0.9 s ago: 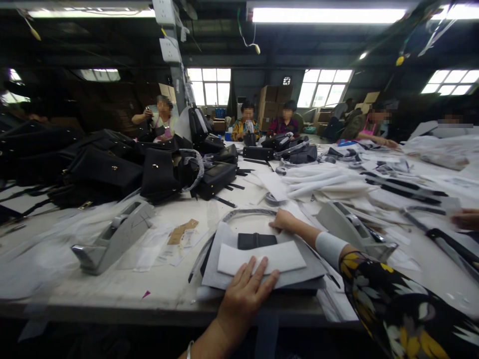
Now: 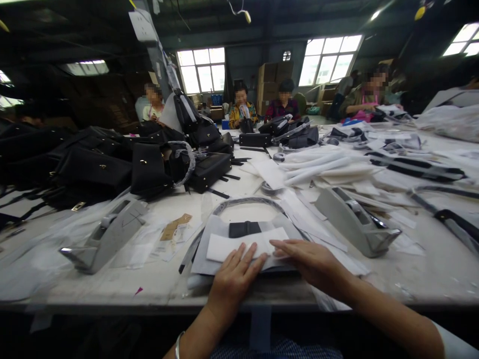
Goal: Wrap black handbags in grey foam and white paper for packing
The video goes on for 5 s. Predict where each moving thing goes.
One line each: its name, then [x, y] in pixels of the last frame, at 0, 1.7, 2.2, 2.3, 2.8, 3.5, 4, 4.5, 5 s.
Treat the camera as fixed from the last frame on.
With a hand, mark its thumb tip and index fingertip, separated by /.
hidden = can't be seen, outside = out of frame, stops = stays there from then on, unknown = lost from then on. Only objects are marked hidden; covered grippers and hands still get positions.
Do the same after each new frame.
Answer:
white paper strip: [278, 239] [273, 224] [271, 237] [271, 237] [281, 319] [271, 231] [272, 229] [279, 234] [283, 243]
right hand: [291, 253]/[273, 242] [277, 227]/[269, 230] unknown

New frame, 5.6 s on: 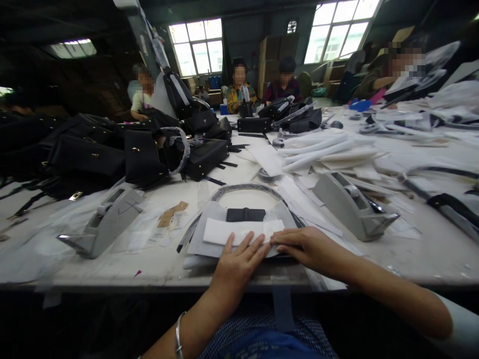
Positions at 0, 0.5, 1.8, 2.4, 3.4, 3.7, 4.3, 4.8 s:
white paper strip: [275, 237] [276, 237] [279, 251] [277, 248] [280, 237] stops
left hand: [257, 257]/[271, 244] [256, 258]/[271, 243] [266, 257]/[275, 248] [265, 256]/[275, 247] [269, 256]/[277, 248] [276, 261]/[279, 248] [272, 258]/[278, 248] [275, 257]/[280, 249]
right hand: [280, 248]/[271, 251] [292, 248]/[275, 252] [286, 256]/[283, 256] [265, 222]/[270, 215] [287, 269]/[271, 226] [288, 253]/[270, 234] [287, 258]/[276, 243] [300, 270]/[285, 259]

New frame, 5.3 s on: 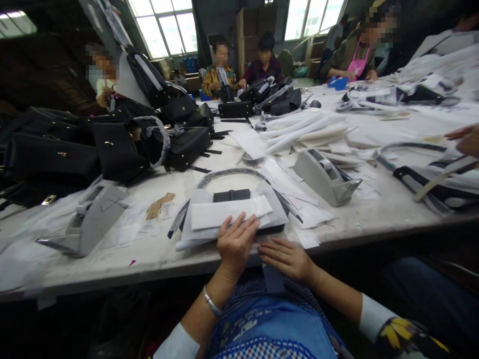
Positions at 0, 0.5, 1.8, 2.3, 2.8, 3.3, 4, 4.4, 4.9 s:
white paper strip: [271, 269] [283, 288] [261, 208] stops
piece of clear tape: hidden hidden hidden hidden [356, 167] [356, 193] [361, 201] [282, 204] [257, 210]
right hand: [272, 262]/[258, 259] [282, 269]/[265, 267] [257, 195]/[253, 191] [331, 163]/[337, 172] [367, 153]/[364, 166] [360, 191]/[357, 195] [367, 200]/[362, 197] [286, 207]/[281, 212] [257, 206]/[257, 205]

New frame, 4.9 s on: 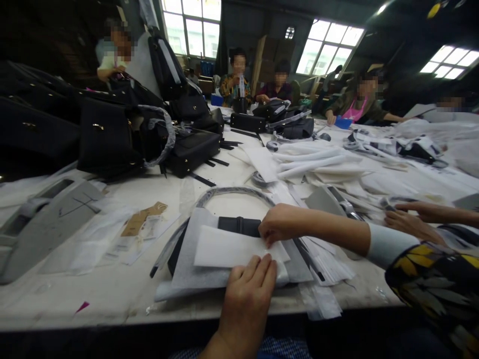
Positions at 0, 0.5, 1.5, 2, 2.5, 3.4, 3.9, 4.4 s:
black handbag in grey foam wrap: [236, 251] [236, 249] [237, 249] [236, 251] [239, 249] [241, 248] [233, 239] [232, 219]
left hand: [274, 280]/[276, 263] [276, 273]/[276, 264] [265, 273]/[275, 263] [269, 276]/[276, 265] [218, 287]/[239, 265] [203, 274]/[229, 258] [201, 278]/[220, 253] [195, 255]/[198, 237]
right hand: [268, 245]/[268, 242] [265, 234]/[265, 221] [261, 235]/[257, 228] [272, 268]/[260, 245] [276, 280]/[260, 252] [283, 311]/[283, 305] [232, 294]/[228, 264] [282, 254]/[272, 248]

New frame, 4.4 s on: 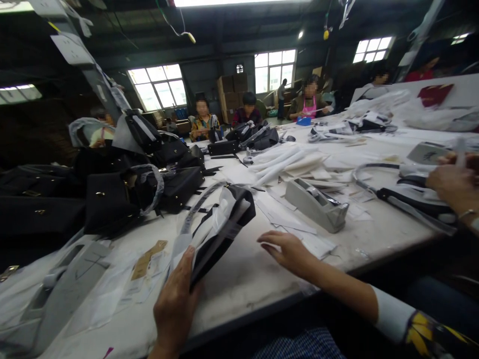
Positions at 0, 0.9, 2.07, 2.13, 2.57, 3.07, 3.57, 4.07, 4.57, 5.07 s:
black handbag in grey foam wrap: [217, 231] [217, 230] [224, 225] [232, 228] [239, 246] [236, 251] [243, 250] stops
white paper strip: hidden hidden hidden hidden [213, 224] [212, 228] [205, 225] [203, 229] [230, 280] [233, 301]
left hand: [195, 272]/[190, 252] [198, 269]/[196, 245] [209, 260]/[216, 242] [214, 262]/[223, 245] [241, 273]/[251, 260] [244, 278]/[253, 266] [243, 279]/[252, 264] [239, 280]/[244, 265] [229, 287]/[231, 273] [229, 288]/[234, 269]
right hand: [265, 246]/[257, 244] [267, 258]/[264, 260] [238, 295]/[221, 288] [247, 296]/[228, 291] [221, 221]/[222, 217] [206, 217]/[208, 215] [191, 214]/[194, 213] [201, 235]/[197, 236] [239, 283]/[220, 286] [246, 305]/[229, 293]

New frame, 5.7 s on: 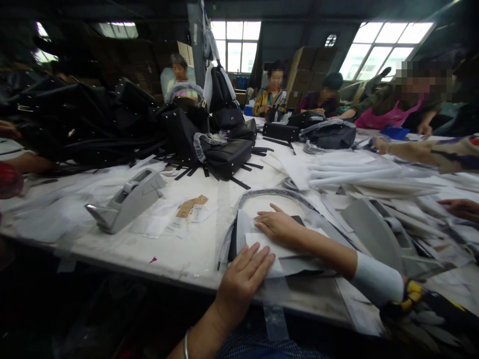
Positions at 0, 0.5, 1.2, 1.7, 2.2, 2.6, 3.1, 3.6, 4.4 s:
black handbag in grey foam wrap: [281, 243] [282, 242] [288, 246] [290, 247] [290, 245] [291, 247] [291, 249] [290, 248] [280, 241]
white paper strip: [271, 267] [274, 275] [271, 282] [268, 257] [268, 254] [268, 297] [269, 321] [270, 278] [263, 251]
left hand: [261, 271]/[274, 257] [261, 271]/[272, 259] [255, 278]/[273, 256] [263, 274]/[274, 260] [260, 276]/[273, 266] [259, 276]/[274, 267] [259, 274]/[275, 266] [260, 275]/[273, 267] [256, 270]/[268, 259]
right hand: [256, 225]/[252, 228] [275, 259]/[263, 238] [288, 291]/[276, 286] [288, 297]/[279, 293] [281, 273]/[274, 271] [300, 330]/[273, 314] [282, 345]/[263, 336] [293, 297]/[272, 293] [262, 238]/[264, 235]

